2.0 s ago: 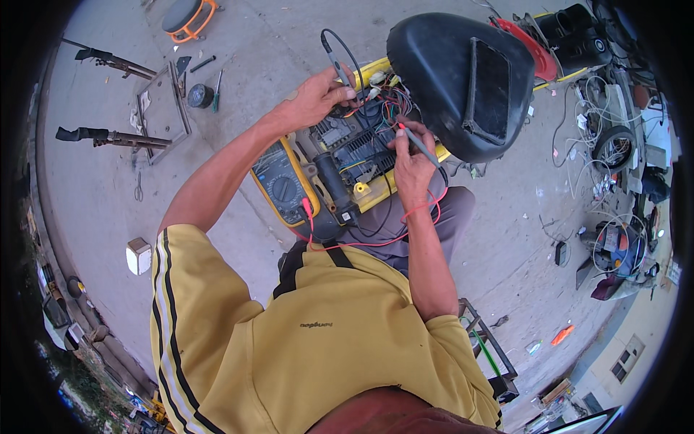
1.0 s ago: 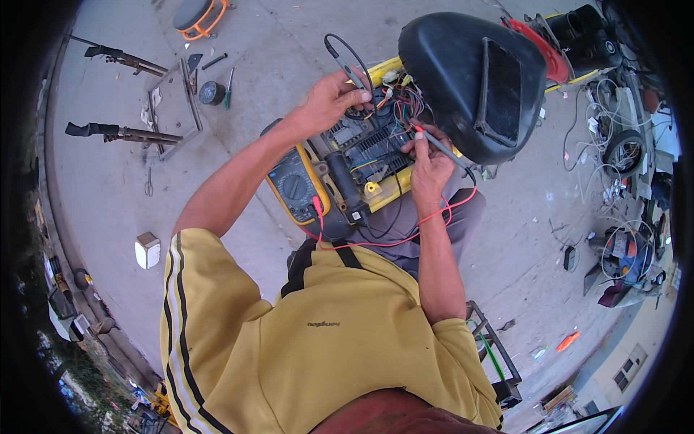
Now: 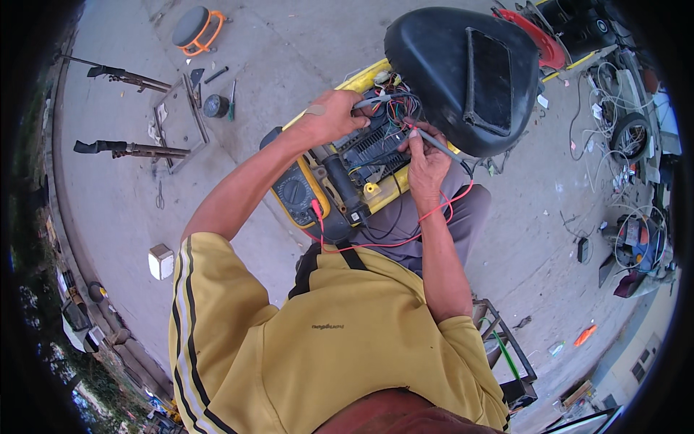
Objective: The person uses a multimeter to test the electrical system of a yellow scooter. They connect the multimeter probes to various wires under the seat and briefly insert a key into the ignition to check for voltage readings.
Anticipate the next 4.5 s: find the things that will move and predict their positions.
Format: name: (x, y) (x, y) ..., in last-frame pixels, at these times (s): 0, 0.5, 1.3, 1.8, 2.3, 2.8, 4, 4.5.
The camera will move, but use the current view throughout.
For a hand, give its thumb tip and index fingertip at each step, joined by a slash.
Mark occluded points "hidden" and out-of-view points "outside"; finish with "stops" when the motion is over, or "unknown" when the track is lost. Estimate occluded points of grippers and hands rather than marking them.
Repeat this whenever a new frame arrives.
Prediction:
gray multimeter probe with black lead: (372, 101) (362, 99) (357, 92) (354, 93) (359, 91) (360, 88) (340, 100) (347, 103)
left hand: (363, 120)/(364, 112) (360, 117)/(362, 117) (358, 113)/(356, 117) (352, 114)/(355, 115) (346, 108)/(360, 109) (352, 106)/(360, 103) (360, 115)/(358, 106) (364, 116)/(365, 107)

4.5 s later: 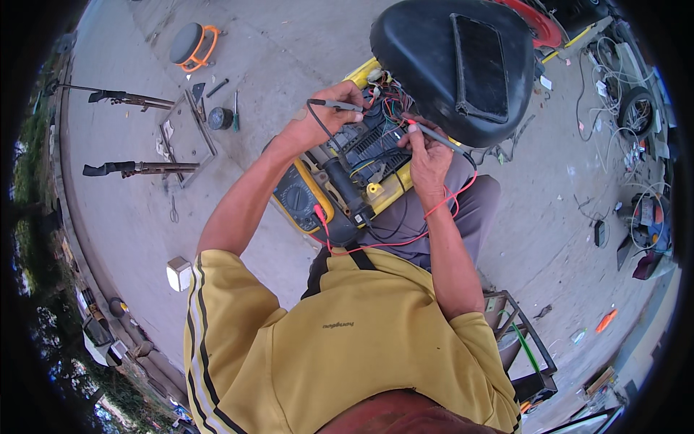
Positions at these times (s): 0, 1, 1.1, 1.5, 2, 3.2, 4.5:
gray multimeter probe with black lead: (342, 105) (347, 77) (347, 74) (343, 74) (335, 79) (331, 80) (324, 79)
left hand: (360, 116)/(360, 107) (360, 98)/(349, 86) (360, 96)/(348, 84) (361, 96)/(349, 84) (354, 96)/(346, 84) (348, 95)/(341, 84) (350, 92)/(349, 90)
right hand: (413, 126)/(412, 121) (418, 125)/(419, 118) stops

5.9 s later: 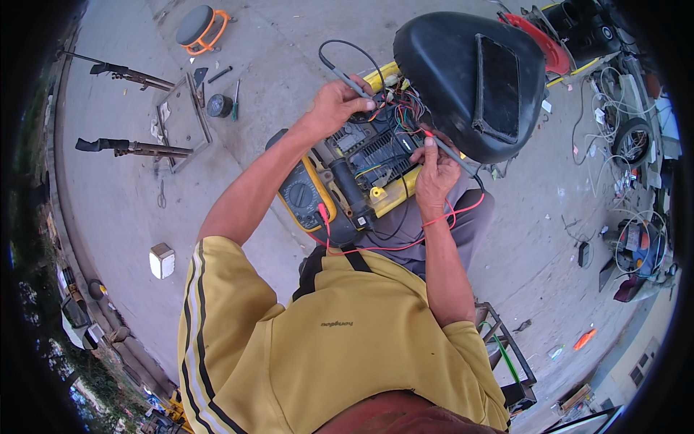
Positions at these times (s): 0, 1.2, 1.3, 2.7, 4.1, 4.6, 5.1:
gray multimeter probe with red tip: (448, 151) (448, 150) (448, 151) (438, 151) (505, 226) (489, 195) (496, 195)
gray multimeter probe with black lead: (351, 84) (360, 91) (360, 91) (349, 84) (504, 200) (487, 173) (494, 173)
left hand: (371, 104)/(368, 95) (376, 108)/(375, 103) (376, 107)/(375, 103) (359, 98)/(355, 88) (550, 165)/(569, 150) (582, 39)/(598, 24) (579, 28)/(593, 19)
right hand: (431, 137)/(432, 130) (431, 138)/(432, 132) (430, 138)/(432, 132) (419, 138)/(416, 133) (509, 201)/(502, 194) (487, 169)/(481, 167) (496, 169)/(490, 168)

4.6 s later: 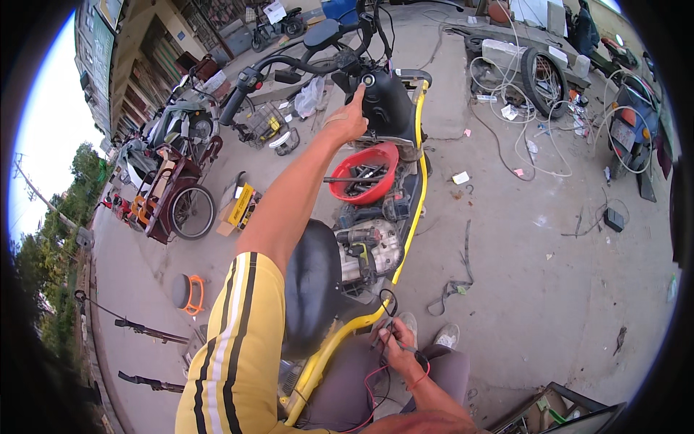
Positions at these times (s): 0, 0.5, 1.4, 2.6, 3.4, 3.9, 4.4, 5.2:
gray multimeter probe with red tip: (403, 346) (411, 341) (405, 324) (412, 322) stops
gray multimeter probe with black lead: (388, 331) (394, 326) (385, 312) (390, 307) stops
black key fob with strap: hidden hidden hidden hidden (373, 147) (358, 151) (372, 147) (370, 142)
left hand: (365, 122)/(360, 85) (366, 110)/(366, 80) (364, 116)/(363, 81) (377, 130)/(369, 125) (366, 144)/(373, 136) (366, 141)/(374, 143) (370, 150)/(380, 142) (367, 134)/(379, 133)
right hand: (381, 330)/(380, 329) (391, 322)/(390, 324) (386, 309)/(384, 312) (391, 304)/(390, 308) (389, 301)/(385, 305) stops

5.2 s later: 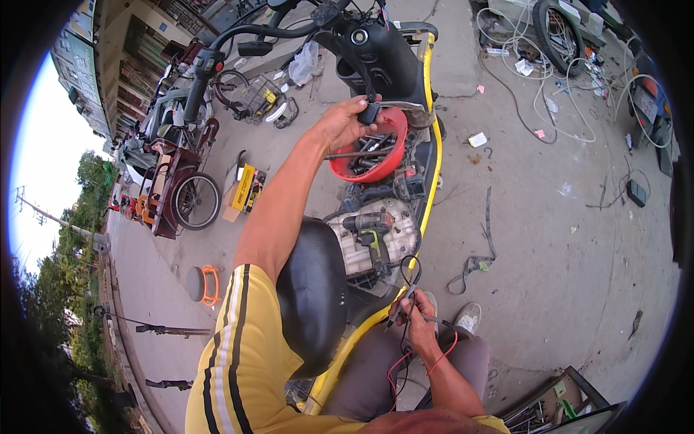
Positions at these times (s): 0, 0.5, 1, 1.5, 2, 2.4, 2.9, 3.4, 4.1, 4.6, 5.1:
gray multimeter probe with red tip: (427, 317) (427, 317) (426, 317) (426, 315) (427, 314) (430, 319) (429, 314) (400, 373) outside outside (332, 401)
gray multimeter probe with black lead: (401, 304) (403, 302) (404, 301) (404, 301) (404, 301) (405, 303) (409, 302) (371, 354) outside (285, 423) (231, 371)
left hand: (364, 104)/(379, 101) (364, 120)/(379, 102) (366, 121)/(380, 104) (366, 121)/(380, 108) (355, 103)/(349, 78) (357, 71)/(356, 39) (395, 88)/(409, 70) unknown
right hand: (404, 299)/(400, 302) (405, 299)/(401, 302) (406, 299)/(401, 302) (406, 297)/(402, 301) (406, 297)/(402, 300) (409, 298)/(405, 300) (411, 297)/(407, 300) (415, 342)/(413, 338) outside (294, 433)/(285, 430) (314, 394)/(316, 386)

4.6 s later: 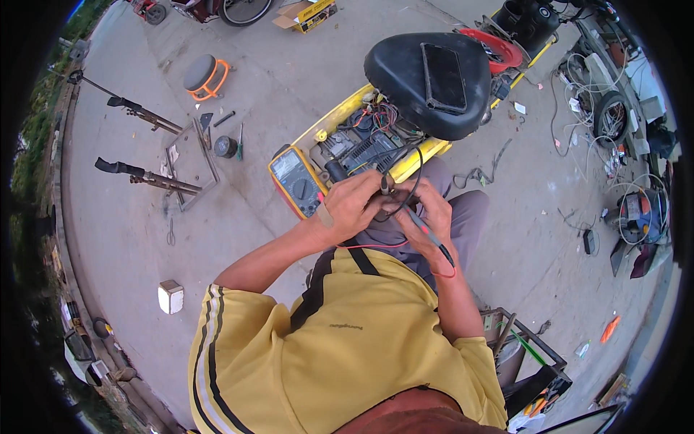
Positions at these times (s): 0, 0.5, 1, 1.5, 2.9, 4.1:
gray multimeter probe with red tip: (419, 224) (434, 180) (428, 161) (419, 152) (414, 144) (405, 135)
gray multimeter probe with black lead: (385, 187) (321, 113) (304, 109) (302, 99) (343, 99) (337, 95)
left hand: (381, 199)/(387, 184) (335, 120)/(335, 111) (304, 104)/(311, 106) (319, 102)/(318, 99) (355, 111)/(352, 108) (351, 107)/(349, 104)
right hand: (391, 203)/(400, 189) (415, 168)/(419, 162) (409, 150)/(414, 143) (401, 140)/(407, 134) (397, 135)/(400, 129) (389, 127)/(392, 121)

